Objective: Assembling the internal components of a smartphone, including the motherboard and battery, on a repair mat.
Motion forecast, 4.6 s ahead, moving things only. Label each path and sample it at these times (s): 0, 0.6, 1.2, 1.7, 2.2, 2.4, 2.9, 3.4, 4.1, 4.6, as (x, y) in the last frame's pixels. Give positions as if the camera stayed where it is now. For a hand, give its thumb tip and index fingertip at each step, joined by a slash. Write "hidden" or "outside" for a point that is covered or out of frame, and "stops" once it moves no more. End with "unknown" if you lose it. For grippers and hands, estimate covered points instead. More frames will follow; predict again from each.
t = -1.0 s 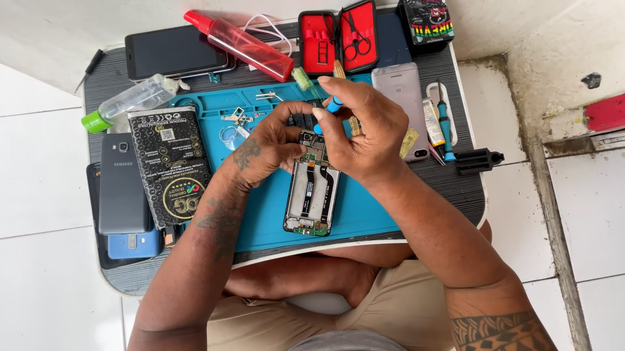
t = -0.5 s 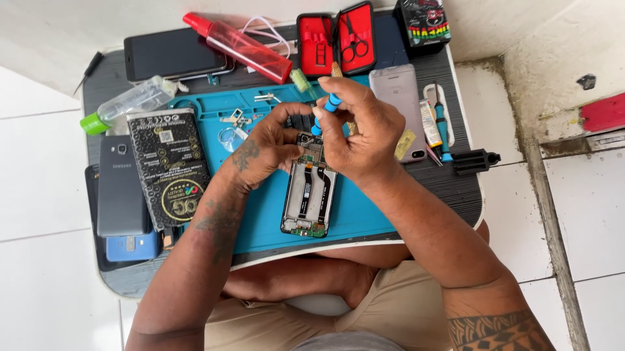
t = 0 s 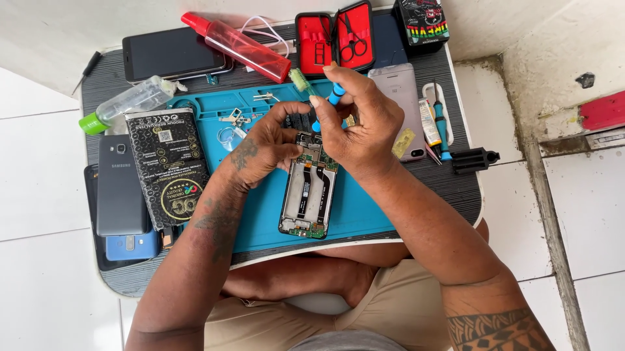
left hand: (300, 150)/(308, 110) (302, 150)/(310, 111) (301, 147)/(308, 106) (302, 145)/(308, 102) stops
right hand: (323, 92)/(333, 65) (318, 98)/(332, 72) (318, 97)/(322, 71) (327, 93)/(333, 67) (329, 96)/(330, 71) (326, 95)/(330, 73) (327, 92)/(333, 68) (319, 104)/(318, 83) (326, 94)/(334, 69) (321, 100)/(332, 76)

